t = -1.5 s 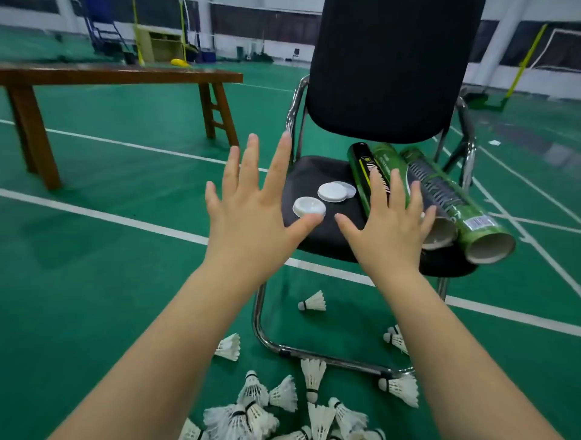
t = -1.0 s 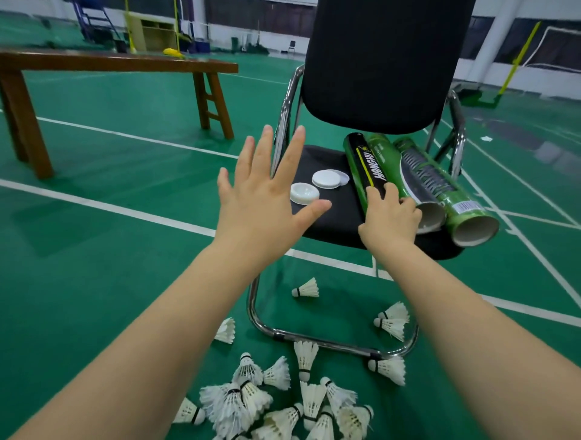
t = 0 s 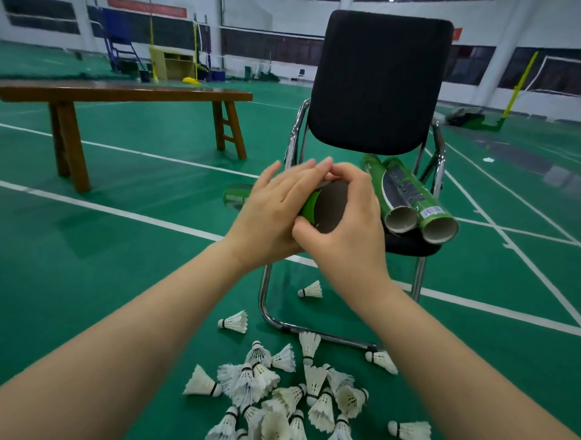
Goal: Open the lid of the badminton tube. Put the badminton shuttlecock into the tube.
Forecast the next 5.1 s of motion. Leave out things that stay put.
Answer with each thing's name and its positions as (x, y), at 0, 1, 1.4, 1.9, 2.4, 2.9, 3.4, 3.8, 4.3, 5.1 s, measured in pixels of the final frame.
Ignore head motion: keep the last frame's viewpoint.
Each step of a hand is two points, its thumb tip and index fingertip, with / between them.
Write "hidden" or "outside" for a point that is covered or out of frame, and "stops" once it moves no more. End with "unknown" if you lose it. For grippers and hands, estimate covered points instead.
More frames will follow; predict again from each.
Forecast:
green and black shuttlecock tube: (286, 201) (249, 275) (250, 282) (285, 278) (250, 294) (222, 306) (222, 316) (212, 319) (238, 315) (198, 318)
white shuttlecock: (284, 358) (284, 358) (284, 358) (284, 358) (284, 358) (284, 358) (281, 363) (295, 323) (279, 303) (255, 297)
left hand: (327, 218)/(324, 158) (307, 299)/(318, 219) (317, 305)/(331, 216) (300, 319)/(303, 217) (260, 321)/(260, 264) (269, 317)/(269, 278) (270, 324)/(272, 283) (261, 328)/(262, 284) (275, 323)/(271, 279) (250, 323)/(253, 278)
right hand: (296, 217)/(321, 169) (268, 293)/(308, 235) (278, 303)/(323, 240) (250, 306)/(296, 231) (270, 285)/(276, 261) (277, 329)/(288, 315) (292, 371)/(284, 344) (291, 328)/(303, 306) (269, 309)/(277, 279) (249, 322)/(241, 323)

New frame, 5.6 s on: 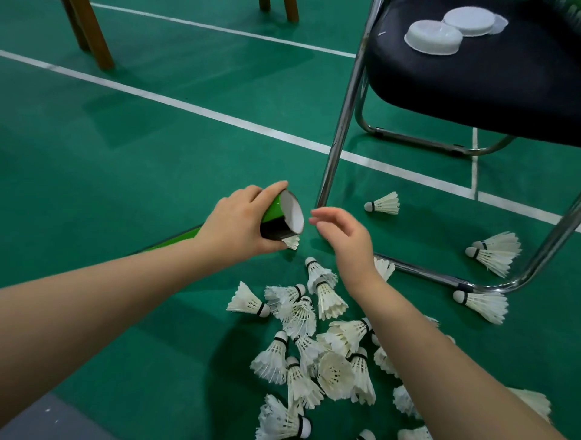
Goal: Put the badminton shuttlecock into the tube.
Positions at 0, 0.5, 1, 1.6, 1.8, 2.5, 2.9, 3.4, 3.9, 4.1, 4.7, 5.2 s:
green and black shuttlecock tube: (222, 232) (197, 255) (191, 256) (185, 256) (207, 253) (222, 256) (213, 256) (199, 254) (202, 242) (200, 242) (212, 257) (223, 273)
white shuttlecock: (283, 298) (283, 298) (302, 271) (330, 228) (314, 225) (307, 232) hidden hidden hidden hidden hidden hidden
white shuttlecock: (319, 273) (319, 273) (319, 273) (319, 273) (319, 273) (319, 273) (319, 273) (319, 273) (311, 268) (309, 261) (330, 223) (329, 265)
left hand: (286, 245)/(283, 179) (267, 265)/(267, 204) (265, 262)/(264, 202) (257, 265)/(254, 202) (276, 265)/(273, 199) (296, 268)/(294, 203) (290, 259)/(288, 202) (269, 267)/(268, 204) (270, 248)/(265, 191) (269, 246)/(263, 191) (285, 266)/(286, 205) (306, 292)/(312, 223)
right hand: (314, 225)/(308, 215) (279, 314)/(270, 273) (282, 304)/(270, 287) (338, 221)/(342, 213) (322, 213)/(327, 204) (312, 208)/(291, 240) (267, 213)/(246, 228) (316, 222)/(312, 224) (305, 278)/(318, 267) (306, 271)/(316, 260) (336, 226)/(339, 209) (306, 261)/(329, 212)

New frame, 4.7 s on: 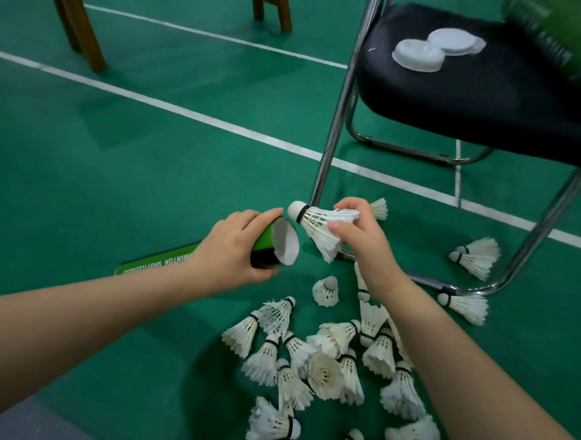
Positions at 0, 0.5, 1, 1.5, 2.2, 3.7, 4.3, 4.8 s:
green and black shuttlecock tube: (207, 258) (218, 273) (223, 278) (208, 281) (149, 294) (147, 292) (193, 286) (234, 288)
white shuttlecock: (322, 225) (324, 271) (328, 297) hidden hidden hidden hidden hidden
white shuttlecock: (277, 315) (277, 315) (277, 315) (277, 315) (277, 315) (304, 295) (298, 254) (296, 288)
left hand: (279, 267)/(280, 208) (298, 291)/(305, 225) (309, 305)/(325, 229) (295, 313)/(311, 240) (244, 309)/(250, 235) (224, 301)/(225, 231) (257, 305)/(262, 232) (284, 316)/(290, 237)
right hand: (328, 228)/(330, 213) (299, 261)/(321, 215) (326, 248)/(342, 207) (265, 338)/(265, 323) (271, 276)/(277, 240) (290, 306)/(302, 285) (292, 253)/(311, 232) (313, 294)/(315, 254)

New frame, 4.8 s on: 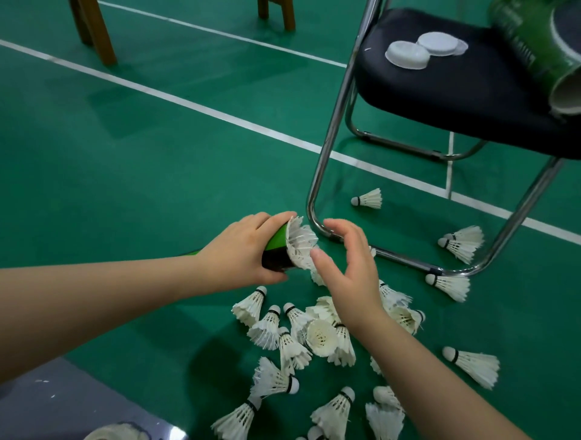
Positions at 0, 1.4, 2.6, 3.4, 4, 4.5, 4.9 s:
green and black shuttlecock tube: (245, 251) (165, 277) (145, 288) (145, 285) (208, 269) (233, 264) (179, 254)
white shuttlecock: (265, 329) (265, 329) (263, 334) (286, 282) (287, 264) (273, 245) hidden
left hand: (288, 276)/(295, 210) (249, 301)/(264, 233) (222, 307)/(235, 246) (231, 308)/(244, 243) (257, 296)/(266, 220) (266, 289)/(272, 220) (263, 278)/(274, 216)
right hand: (314, 248)/(316, 220) (272, 299)/(279, 265) (284, 327)/(273, 299) (290, 273)/(286, 270) (285, 255)/(282, 250) (258, 276)/(253, 282) (230, 261)/(238, 274)

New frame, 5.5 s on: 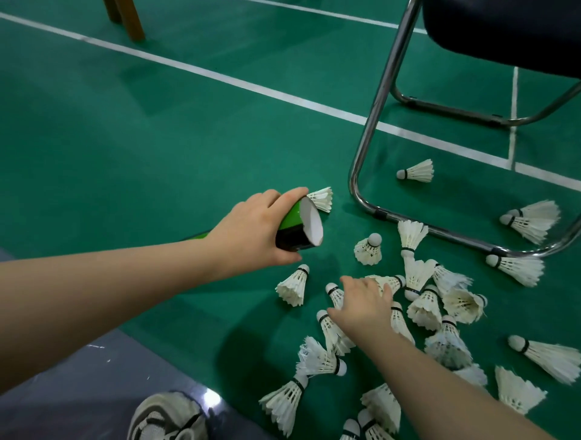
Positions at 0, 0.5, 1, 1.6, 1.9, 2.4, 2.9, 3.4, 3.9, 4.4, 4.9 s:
green and black shuttlecock tube: (263, 231) (255, 233) (253, 231) (286, 221) (273, 228) (246, 256) (204, 284) (220, 267) (258, 241) (231, 250) (275, 254)
white shuttlecock: (337, 296) (336, 281) (345, 218) (323, 202) (324, 207) hidden hidden hidden hidden hidden hidden
white shuttlecock: (320, 359) (320, 359) (320, 359) (320, 359) (320, 359) (320, 359) (320, 359) (305, 319) (321, 223) (340, 213) hidden
left hand: (301, 255)/(304, 184) (295, 257)/(299, 189) (297, 256)/(301, 187) (316, 245)/(312, 173) (306, 243)/(317, 179) (293, 281)/(293, 214) (275, 308)/(289, 240) (268, 290)/(275, 221) (290, 271)/(293, 196) (325, 247)/(329, 166) (309, 275)/(337, 204)
right hand: (327, 300)/(341, 271) (334, 292)/(342, 269) (343, 238)/(354, 191) (318, 232)/(312, 217) (282, 256)/(293, 246) (288, 274)/(302, 233) (295, 382)/(300, 320) (294, 329)/(300, 291) (329, 202)/(346, 194) (317, 249)/(318, 234) (286, 297)/(290, 291)

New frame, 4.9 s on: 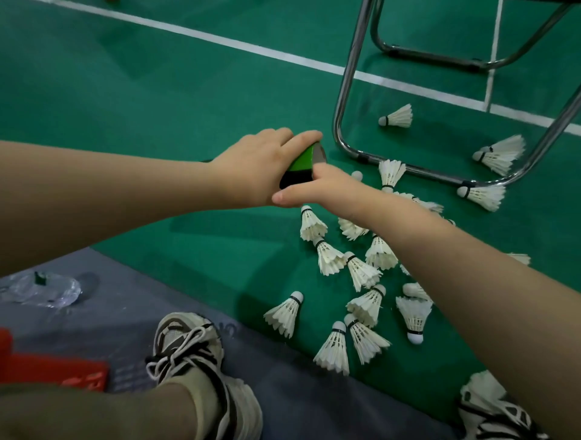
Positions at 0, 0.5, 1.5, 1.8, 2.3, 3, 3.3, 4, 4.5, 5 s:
green and black shuttlecock tube: (263, 175) (236, 229) (375, 213) (375, 219) (355, 214) (296, 210) (306, 214) (313, 226) (398, 216) (393, 221)
white shuttlecock: (419, 259) (419, 259) (421, 259) (418, 257) (447, 209) (410, 172) (407, 182) hidden hidden hidden
left hand: (294, 191)/(313, 128) (318, 229)/(326, 163) (397, 238)/(414, 180) (397, 243)/(415, 188) (379, 236)/(394, 178) (382, 213)/(387, 149) (384, 223)/(396, 161) (398, 236)/(409, 166) (424, 237)/(435, 174) (418, 243)/(425, 184)
right hand: (274, 201)/(277, 196) (314, 187)/(309, 204) (416, 256)/(429, 246) (416, 254)/(436, 252) (434, 204)/(439, 195) (427, 159)/(409, 172) (384, 181)/(367, 212) (453, 176)/(431, 184) (439, 293)/(431, 261) (435, 290)/(423, 264)

